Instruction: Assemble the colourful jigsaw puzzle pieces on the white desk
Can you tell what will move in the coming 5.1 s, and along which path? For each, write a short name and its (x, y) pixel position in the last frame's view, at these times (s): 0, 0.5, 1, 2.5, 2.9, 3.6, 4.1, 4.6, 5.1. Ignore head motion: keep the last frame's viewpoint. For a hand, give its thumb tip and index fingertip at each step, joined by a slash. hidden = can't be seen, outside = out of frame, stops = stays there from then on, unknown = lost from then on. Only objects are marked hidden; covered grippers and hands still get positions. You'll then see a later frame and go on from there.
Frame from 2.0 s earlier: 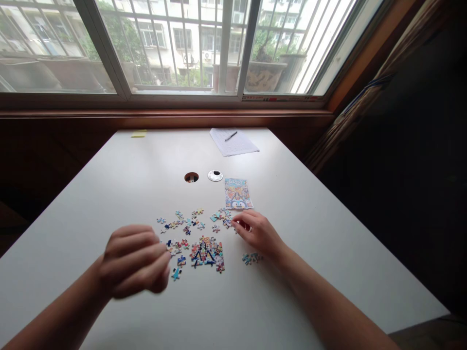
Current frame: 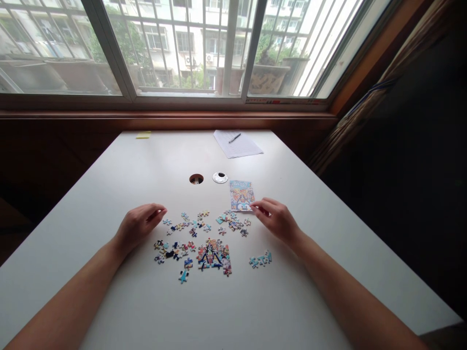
left hand: (164, 214)/(164, 214) (190, 258)/(204, 254) (197, 269)/(211, 257) (196, 266)/(212, 256) (196, 263)/(212, 256) (196, 262)/(212, 255) (183, 238)/(194, 236) (165, 217)/(168, 221) (160, 219)/(160, 224)
right hand: (255, 209)/(251, 210) (227, 244)/(220, 243) (224, 263)/(220, 240) (223, 258)/(220, 241) (222, 259)/(218, 239) (220, 243)/(219, 243) (234, 223)/(232, 226) (240, 214)/(239, 216) (236, 221)/(232, 222)

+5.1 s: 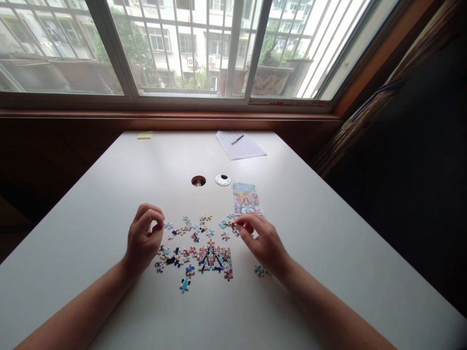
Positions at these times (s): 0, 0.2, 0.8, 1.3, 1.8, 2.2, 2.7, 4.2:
left hand: (160, 223)/(161, 229) (161, 223)/(161, 229) (160, 223)/(161, 231) (160, 224)/(161, 232) (158, 225)/(156, 233) (156, 221)/(156, 226) (157, 221)/(158, 227) (191, 239)/(191, 235)
right hand: (241, 227)/(237, 228) (235, 237)/(229, 239) (232, 241)/(227, 243) (230, 241)/(227, 243) (233, 237)/(230, 240) (238, 239)/(235, 243) stops

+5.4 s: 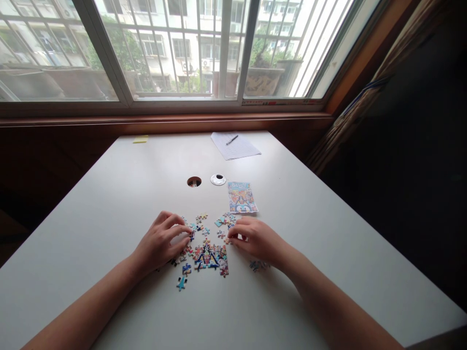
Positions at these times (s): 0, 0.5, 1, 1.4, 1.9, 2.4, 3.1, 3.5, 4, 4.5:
right hand: (233, 239)/(230, 242) (233, 240)/(230, 243) (232, 240)/(230, 244) (230, 240)/(230, 244) (231, 240)/(231, 245) (231, 240)/(230, 245) (230, 241)/(231, 244) (231, 240)/(230, 244) (262, 197)/(259, 200) (260, 190)/(258, 193)

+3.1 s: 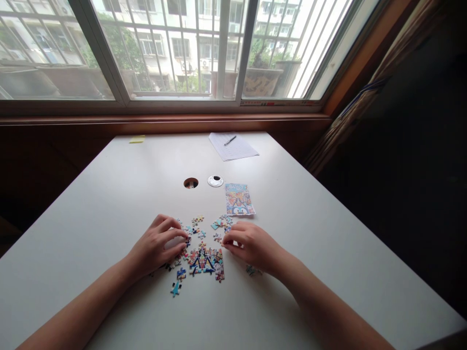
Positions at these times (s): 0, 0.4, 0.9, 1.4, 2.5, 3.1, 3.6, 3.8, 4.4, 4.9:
left hand: (183, 243)/(187, 238) (183, 242)/(188, 238) (183, 242)/(188, 237) (183, 240)/(188, 236) (184, 240)/(189, 234) (182, 239)/(190, 233) (178, 233)/(185, 230) (180, 236)/(185, 232) (188, 242)/(192, 235) (188, 241)/(190, 237)
right hand: (226, 244)/(227, 248) (227, 244)/(226, 248) (258, 199)/(256, 202) (257, 192)/(256, 195) (259, 191)/(257, 195) (259, 192)/(257, 195) (259, 192)/(257, 195) (259, 193)/(256, 195) (257, 192)/(256, 195) (256, 194)/(252, 193)

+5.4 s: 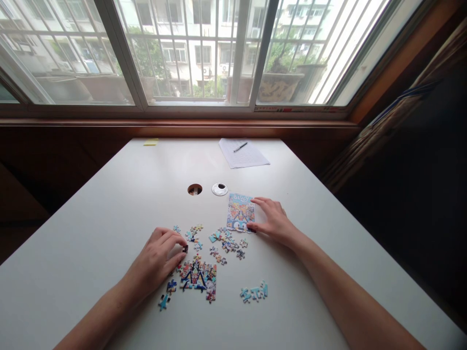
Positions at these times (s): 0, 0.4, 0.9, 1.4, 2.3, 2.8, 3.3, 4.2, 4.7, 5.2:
assembled colourful puzzle section: (198, 276) (198, 276) (198, 276) (198, 276) (203, 256) (201, 252) stops
light blue strip of joined puzzle pieces: (255, 293) (255, 293) (255, 293) (255, 293) (255, 293) (255, 293) hidden hidden (235, 266) (242, 286)
dark puzzle piece: (185, 249) (185, 249) (185, 248) (179, 240) hidden hidden (167, 223) (163, 209) (166, 212) (168, 212)
left hand: (182, 253)/(185, 249) (182, 252)/(187, 249) (182, 252)/(186, 249) (179, 243)/(180, 242) (185, 281)/(199, 280) (181, 275)/(185, 283) (169, 224)/(168, 224) (163, 210)/(166, 209) (166, 213)/(169, 214) (167, 213)/(170, 214)
right hand: (249, 223)/(250, 202) (248, 225)/(250, 199) (249, 223)/(250, 196) (247, 220)/(241, 213) (226, 267)/(216, 263) (253, 240)/(242, 236) (258, 335)/(241, 288) (244, 290)/(232, 255) (247, 280)/(235, 256) (199, 295)/(183, 282)

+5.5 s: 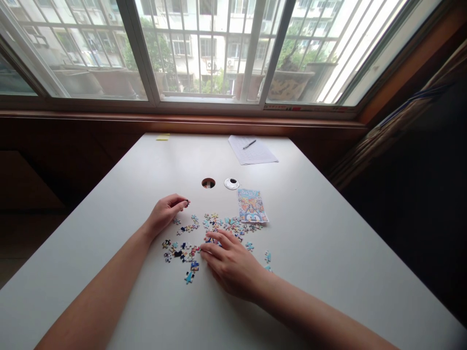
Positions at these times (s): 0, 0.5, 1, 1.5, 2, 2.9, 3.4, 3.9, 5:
dark puzzle piece: (188, 202) (188, 202) (188, 202) (188, 203) (188, 203) (191, 209) stops
red patterned puzzle piece: (196, 249) (196, 249) (194, 250) (196, 248) (197, 250) (241, 219) (230, 244) (214, 267) hidden
left hand: (187, 202)/(189, 204) (188, 203)/(189, 204) (188, 203)/(190, 204) (188, 203)/(189, 205) (188, 204)/(189, 205) (190, 209)/(193, 210) stops
right hand: (211, 262)/(199, 255) (202, 253)/(196, 248) (197, 252)/(192, 249) (198, 251)/(196, 248) (201, 250)/(196, 250) (244, 216)/(241, 215) (233, 246)/(231, 247) (216, 260)/(210, 259) (210, 267)/(205, 267)

